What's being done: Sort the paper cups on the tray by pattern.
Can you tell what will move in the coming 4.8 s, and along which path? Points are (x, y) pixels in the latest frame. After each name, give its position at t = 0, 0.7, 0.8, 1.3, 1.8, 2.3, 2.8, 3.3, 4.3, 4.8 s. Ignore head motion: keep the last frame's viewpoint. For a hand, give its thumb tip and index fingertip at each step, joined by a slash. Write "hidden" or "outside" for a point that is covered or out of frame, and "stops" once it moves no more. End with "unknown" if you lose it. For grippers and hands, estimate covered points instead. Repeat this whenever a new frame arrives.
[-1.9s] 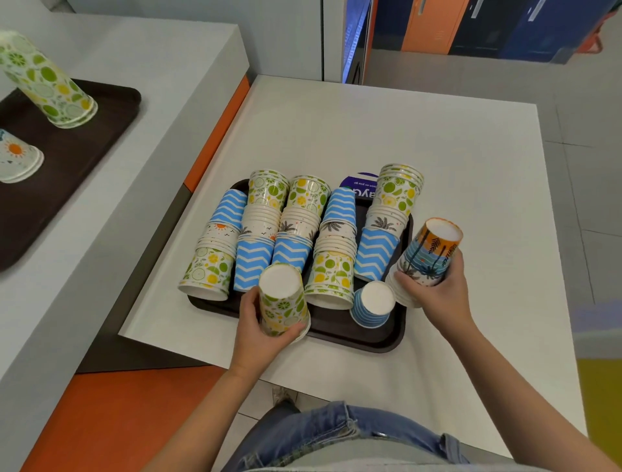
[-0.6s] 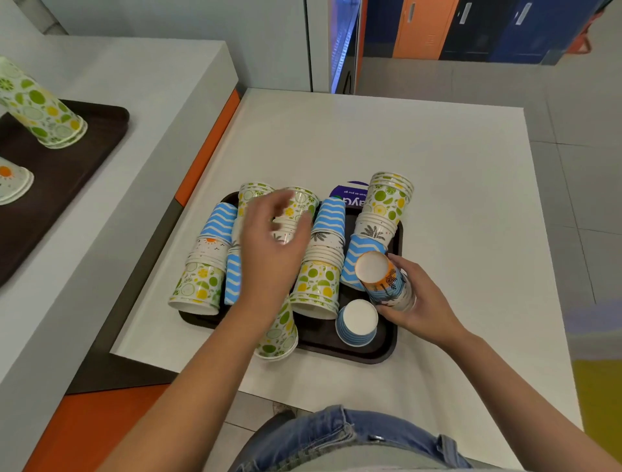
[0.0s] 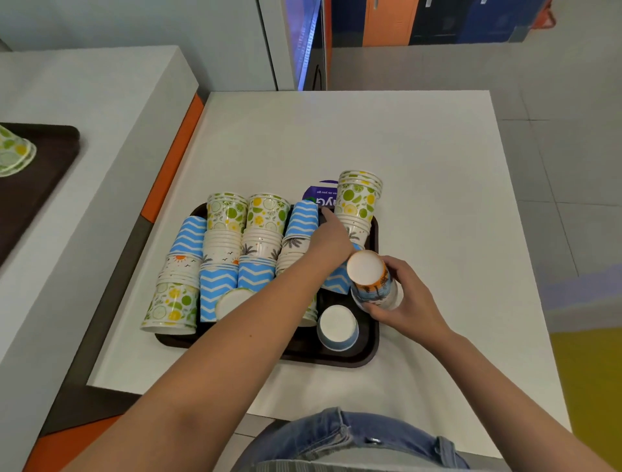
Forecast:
lemon-print cup stack: (233, 304) (233, 304) (233, 304) (233, 304) (233, 304) (233, 304) (233, 304) (226, 338) (340, 212) (348, 218)
beach-print cup stack: (373, 280) (372, 279) (372, 279) (374, 278) (363, 265) (339, 236) (341, 272) (340, 277) stops
blue zigzag cup stack: (340, 275) (345, 263) (345, 263) (347, 263) (330, 234) (281, 231) (261, 241) (195, 254) (214, 280) (227, 296)
beach-print cup stack: (354, 230) (350, 228) (352, 230) (356, 228) (332, 195) (278, 186) (258, 192) (185, 204) (210, 233) (228, 251)
lemon-print cup stack: (358, 195) (360, 192) (363, 195) (369, 195) (336, 149) (276, 125) (256, 125) (174, 138) (209, 177) (227, 196)
left hand: (353, 245)/(319, 204) (359, 251)/(332, 244) (352, 252)/(334, 248) (353, 252)/(336, 250) (347, 223)/(323, 216) (297, 215)/(276, 205) (279, 226)/(256, 211) (211, 236)/(191, 223) (230, 264)/(213, 246) (241, 283)/(225, 266)
right hand: (365, 304)/(375, 260) (365, 304)/(375, 259) (366, 304)/(376, 258) (369, 304)/(380, 259) (356, 289)/(367, 247) (330, 257)/(347, 216) (346, 291)/(352, 238) (208, 342)/(236, 271) (334, 215)/(354, 175) (334, 207)/(361, 148)

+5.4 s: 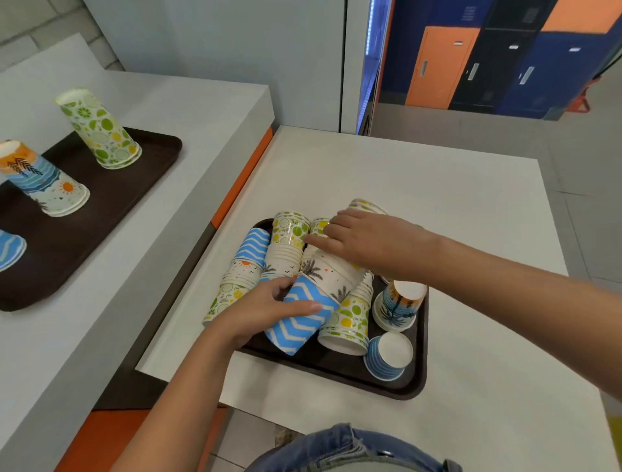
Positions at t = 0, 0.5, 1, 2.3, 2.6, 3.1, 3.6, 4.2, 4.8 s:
blue zigzag cup stack: (300, 314) (263, 262) (279, 241) (388, 352) stops
beach-print cup stack: (332, 273) (311, 284) (391, 284) (415, 268) (400, 239) (416, 298) (404, 305) stops
lemon-print cup stack: (361, 212) (354, 311) (461, 349) (490, 340) (524, 272) (441, 212) (420, 248) (415, 251) (415, 251)
blue zigzag cup stack: (361, 249) (361, 249) (361, 249) (361, 249) (361, 249) (361, 249) (361, 249) (366, 250) (363, 221)
beach-print cup stack: (363, 287) (363, 287) (363, 287) (363, 287) (363, 287) (363, 287) (363, 287) (360, 279) (355, 256)
lemon-print cup stack: (347, 326) (347, 326) (347, 326) (347, 326) (347, 326) (347, 326) (350, 321) (351, 317) (344, 298)
left hand: (322, 310)/(313, 289) (267, 241)/(270, 238) (293, 230)/(271, 221) (420, 259)/(401, 246) (412, 250)/(379, 219) (415, 326)/(413, 271) (367, 320)/(329, 296) (375, 323)/(336, 304) (367, 302)/(333, 282)
right hand: (353, 239)/(300, 226) (331, 327)/(306, 245) (435, 362)/(414, 270) (465, 367)/(458, 279) (491, 299)/(501, 241) (412, 240)/(437, 198) (421, 272)/(428, 230) (369, 223)/(371, 224) (355, 201)/(364, 195)

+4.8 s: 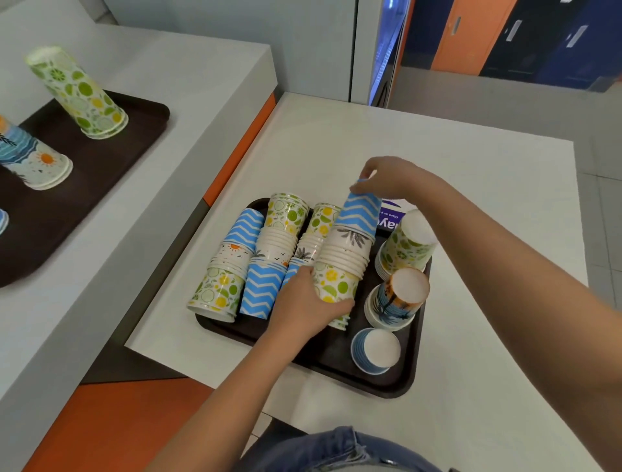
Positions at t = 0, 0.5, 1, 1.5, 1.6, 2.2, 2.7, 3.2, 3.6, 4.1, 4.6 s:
blue zigzag cup stack: (360, 209) (333, 178) (322, 206) (411, 177) (408, 265) (334, 318) stops
beach-print cup stack: (346, 249) (324, 242) (318, 272) (288, 239) (286, 237) (284, 230) (317, 249) (342, 253) (342, 257) (390, 234) (427, 274)
lemon-print cup stack: (332, 292) (321, 308) (313, 342) (272, 331) (270, 330) (269, 320) (267, 337) (275, 345) (275, 344) (281, 327) (285, 216)
left hand: (355, 300)/(321, 274) (341, 310)/(317, 272) (335, 345)/(291, 252) (293, 340)/(262, 251) (292, 340)/(261, 250) (289, 326)/(259, 243) (291, 355)/(270, 243) (285, 364)/(294, 311) (285, 364)/(297, 302) (272, 367)/(289, 311) (305, 254)/(292, 216)
right hand: (351, 186)/(364, 179) (321, 180)/(327, 173) (307, 207)/(317, 197) (408, 175)/(405, 168) (404, 267)/(413, 243) (316, 339)/(335, 301) (299, 248)/(337, 208) (325, 234)/(337, 226) (325, 241)/(331, 232) (378, 210)/(381, 207) (392, 278)/(437, 250)

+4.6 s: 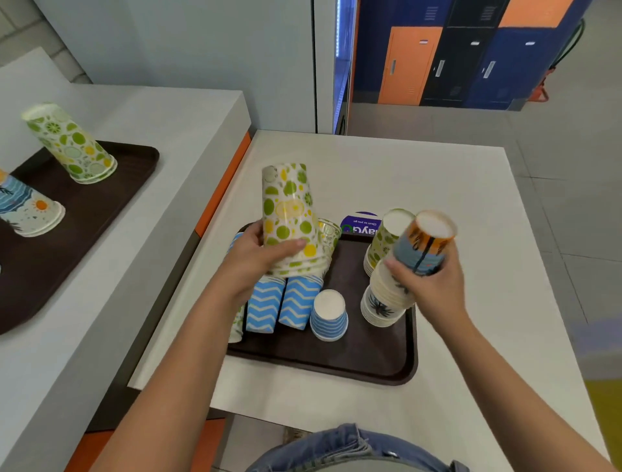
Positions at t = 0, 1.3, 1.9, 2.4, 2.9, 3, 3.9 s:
beach-print cup stack: (413, 258) (396, 295) (383, 289) stops
lemon-print cup stack: (291, 220) (366, 250) stops
blue zigzag cup stack: (236, 240) (236, 240) (236, 240) (237, 254) (198, 224) (200, 220) (322, 202)
beach-print cup stack: (230, 279) (230, 279) (230, 279) (232, 279) (198, 267) (196, 267) (266, 276)
lemon-print cup stack: (236, 326) (236, 326) (211, 313) (188, 307) (113, 295) (97, 296) (178, 342)
left hand: (311, 251)/(292, 224) (310, 273)/(301, 253) (247, 310)/(213, 312) (242, 309)/(216, 310) (215, 302)/(183, 258) (213, 304)/(181, 257) (261, 350)/(244, 270)
right hand: (385, 265)/(418, 236) (384, 317)/(424, 264) (303, 311)/(301, 302) (222, 233)/(239, 225) (178, 219)/(198, 197) (176, 215)/(205, 186) (310, 186)/(326, 179)

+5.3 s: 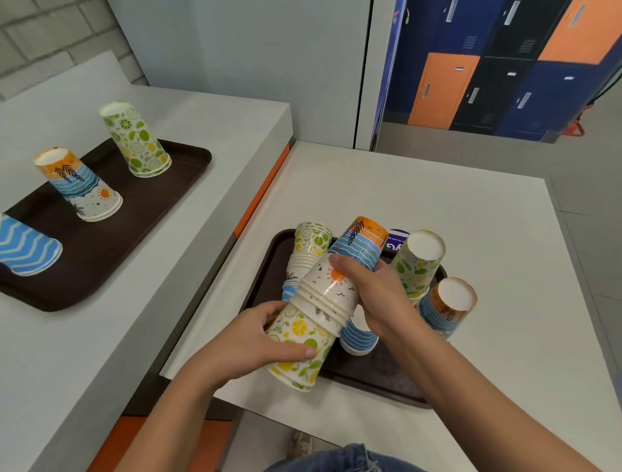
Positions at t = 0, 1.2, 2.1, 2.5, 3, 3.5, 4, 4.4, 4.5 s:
beach-print cup stack: (340, 272) (520, 236) (446, 311) (451, 303) stops
lemon-print cup stack: (299, 346) (353, 206) (406, 267) (407, 261) stops
blue zigzag cup stack: (291, 290) (291, 290) (291, 290) (291, 290) (290, 304) (264, 291) (221, 228) (263, 210) (264, 203)
beach-print cup stack: (302, 267) (302, 267) (302, 267) (302, 267) (305, 269) (299, 273) (273, 268) (303, 268) (312, 268)
lemon-print cup stack: (312, 239) (312, 239) (312, 239) (312, 239) (316, 236) (318, 258) (308, 296) (339, 317) (354, 324)
left hand: (316, 362)/(303, 313) (362, 227)/(351, 221) (416, 292)/(397, 250) (327, 279)/(311, 259) (299, 321)/(280, 309) (268, 314)/(257, 294) (228, 221)/(224, 215) (267, 200)/(265, 199) (270, 190)/(265, 190)
right hand: (328, 260)/(335, 253) (494, 224)/(526, 204) (417, 321)/(457, 275) (473, 341)/(501, 327) (323, 254)/(298, 227) (320, 255)/(299, 238) (295, 305)/(282, 237) (321, 321)/(312, 243) (338, 330)/(329, 247)

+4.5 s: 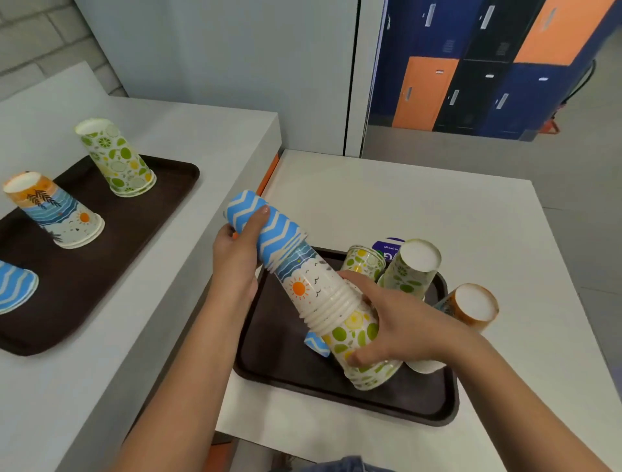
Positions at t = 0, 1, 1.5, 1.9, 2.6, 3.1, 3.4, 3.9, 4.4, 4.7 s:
blue zigzag cup stack: (263, 229) (353, 340) (365, 356) stops
beach-print cup stack: (313, 289) (400, 306) (359, 305) (346, 292) (338, 286) (315, 275) (271, 251) (377, 239) (497, 289) (429, 316)
lemon-print cup stack: (361, 346) (425, 394) (395, 384) (392, 374) (384, 355) (372, 346) (380, 315) (423, 219) (438, 255) (446, 275)
left hand: (266, 211)/(260, 210) (373, 354)/(343, 314) (383, 306)/(354, 277) (361, 284)/(345, 268) (354, 276)/(337, 263) (326, 258)/(307, 250) (281, 229)/(268, 231) (412, 236)/(357, 208) (526, 314)/(483, 248) (456, 328)/(422, 269)
right hand: (348, 360)/(332, 270) (408, 406)/(428, 306) (377, 393)/(409, 292) (377, 384)/(406, 285) (371, 372)/(400, 275) (367, 376)/(384, 276) (377, 357)/(400, 259) (425, 262)/(427, 208) (449, 281)/(438, 254) (452, 310)/(438, 255)

